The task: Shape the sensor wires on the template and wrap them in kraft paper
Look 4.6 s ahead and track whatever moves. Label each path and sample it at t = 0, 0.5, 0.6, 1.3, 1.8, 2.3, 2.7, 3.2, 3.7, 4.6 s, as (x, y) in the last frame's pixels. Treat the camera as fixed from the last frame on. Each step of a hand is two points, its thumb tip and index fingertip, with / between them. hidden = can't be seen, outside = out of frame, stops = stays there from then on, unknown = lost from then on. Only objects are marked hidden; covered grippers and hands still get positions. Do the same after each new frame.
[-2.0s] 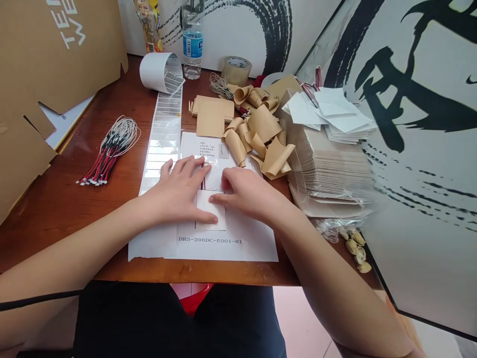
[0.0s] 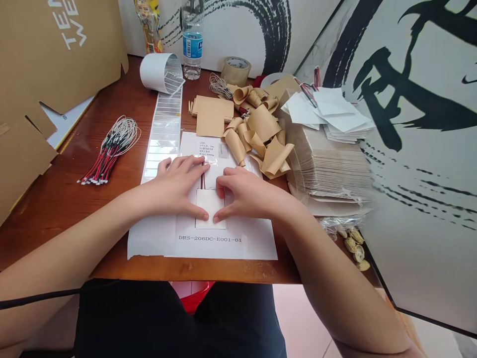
left hand: (208, 215)/(208, 167) (208, 213)/(210, 168) (207, 222)/(209, 168) (215, 214)/(210, 166) (210, 199)/(212, 170) (208, 200)/(214, 174) (206, 220)/(214, 175) (209, 210)/(214, 175) stops
right hand: (214, 219)/(224, 200) (213, 213)/(225, 200) (212, 215)/(225, 200) (213, 213)/(225, 198) (216, 205)/(227, 198) (214, 194)/(227, 194) (211, 205)/(227, 197) (211, 203)/(227, 198) (210, 195)/(226, 195) (210, 191)/(224, 195)

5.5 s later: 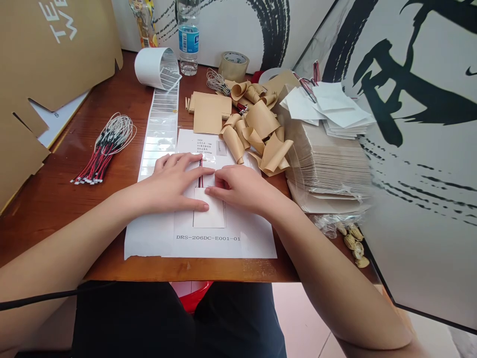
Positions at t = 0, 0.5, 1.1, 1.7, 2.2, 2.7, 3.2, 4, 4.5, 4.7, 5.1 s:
right hand: (208, 189)/(222, 194) (208, 189)/(223, 193) (210, 189)/(223, 193) (210, 202)/(226, 192) (213, 193)/(228, 189) (215, 215)/(226, 196) (213, 212)/(226, 193) (215, 180)/(221, 180) (216, 179)/(222, 187) (211, 193)/(222, 191) (211, 196)/(223, 190)

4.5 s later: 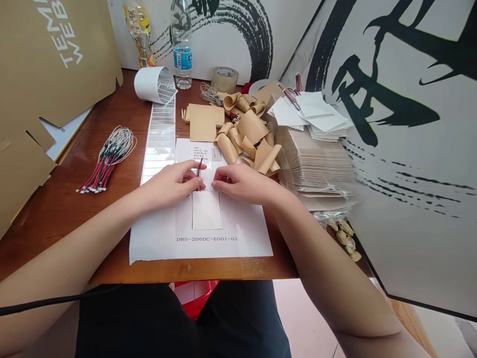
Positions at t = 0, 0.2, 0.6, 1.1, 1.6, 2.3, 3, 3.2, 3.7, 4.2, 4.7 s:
white square pad with red and black wires: (206, 210) (207, 210) (207, 211) (207, 211) (207, 210) (207, 211) (207, 210) (207, 209) (207, 210) (212, 206) (210, 179)
left hand: (204, 181)/(207, 172) (207, 187)/(208, 180) (209, 199)/(207, 187) (207, 192)/(205, 190) (209, 196)/(203, 191) (209, 199)/(203, 196) (213, 198)/(203, 192) (211, 196)/(202, 190) (205, 209)/(206, 200) (209, 210)/(203, 215) (210, 187)/(205, 187)
right hand: (213, 183)/(219, 190) (209, 197)/(219, 194) (208, 200)/(220, 194) (205, 200)/(217, 197) (207, 192)/(219, 200) (207, 194)/(220, 200) (205, 197)/(224, 201) (206, 198)/(225, 200) (205, 202)/(221, 206) (202, 195)/(230, 198) (205, 177)/(209, 179)

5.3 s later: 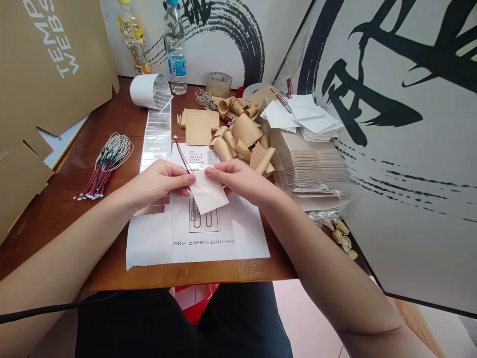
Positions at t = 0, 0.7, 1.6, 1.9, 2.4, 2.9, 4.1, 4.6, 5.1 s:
white square pad with red and black wires: (209, 190) (205, 188) (200, 185) (199, 184) (197, 177) (205, 162) (255, 130) (334, 110) (339, 119)
left hand: (205, 187)/(189, 192) (198, 179)/(187, 177) (200, 172)/(194, 176) (201, 176)/(194, 175) (199, 175)/(182, 172) (201, 173)/(191, 174) (187, 159)/(185, 167) stops
right hand: (198, 172)/(204, 187) (202, 189)/(202, 187) (200, 201)/(201, 199) (199, 199)/(202, 199) (199, 187)/(201, 189) (208, 164)/(212, 170) (254, 129)/(258, 124) (308, 118)/(340, 107) (321, 134)/(331, 120)

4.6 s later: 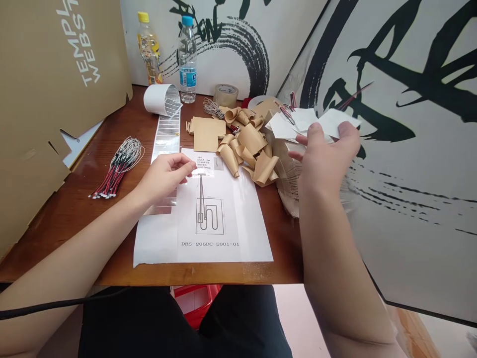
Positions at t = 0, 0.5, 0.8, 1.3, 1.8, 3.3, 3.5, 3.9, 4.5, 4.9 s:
white square pad with red and black wires: (335, 124) (340, 132) (335, 135) (342, 130) (339, 133) (334, 141) stops
kraft-backed white adhesive sheet: (206, 135) (206, 135) (206, 135) (206, 135) (206, 135) (203, 165) (202, 165) (207, 169) (225, 197) (230, 206)
left hand: (198, 165)/(194, 173) (197, 164)/(193, 172) (198, 166)/(193, 173) (198, 168)/(193, 175) (202, 165)/(202, 160) (194, 155)/(192, 162) (200, 171)/(199, 166) (207, 177)/(208, 174) (213, 187)/(217, 168) (210, 195)/(214, 181)
right hand: (312, 130)/(341, 121) (324, 145)/(333, 132) (318, 146)/(325, 137) (318, 144)/(330, 131) (313, 147)/(317, 136) (213, 167)/(214, 172) (216, 161)/(214, 168) (215, 157)/(227, 166) (218, 190)/(216, 187) (214, 195)/(222, 195)

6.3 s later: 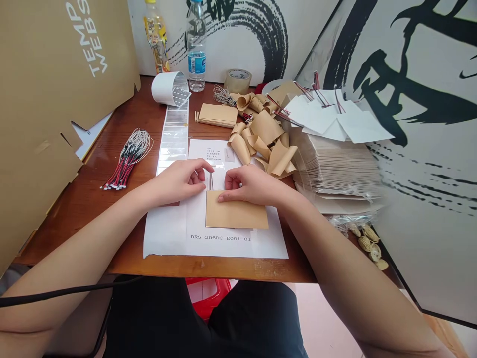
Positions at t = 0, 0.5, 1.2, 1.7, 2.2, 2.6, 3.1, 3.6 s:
left hand: (202, 186)/(212, 176) (200, 192)/(211, 180) (212, 202)/(214, 184) (214, 208)/(215, 189) (218, 209)/(217, 209) (227, 209)/(229, 214) (239, 207)/(227, 209) (243, 206)/(231, 208)
right hand: (217, 202)/(231, 194) (215, 203)/(230, 194) (214, 202)/(230, 193) (215, 202)/(230, 193) (223, 205)/(234, 190) (234, 204)/(239, 189) (234, 179)/(242, 182) (228, 180)/(237, 183)

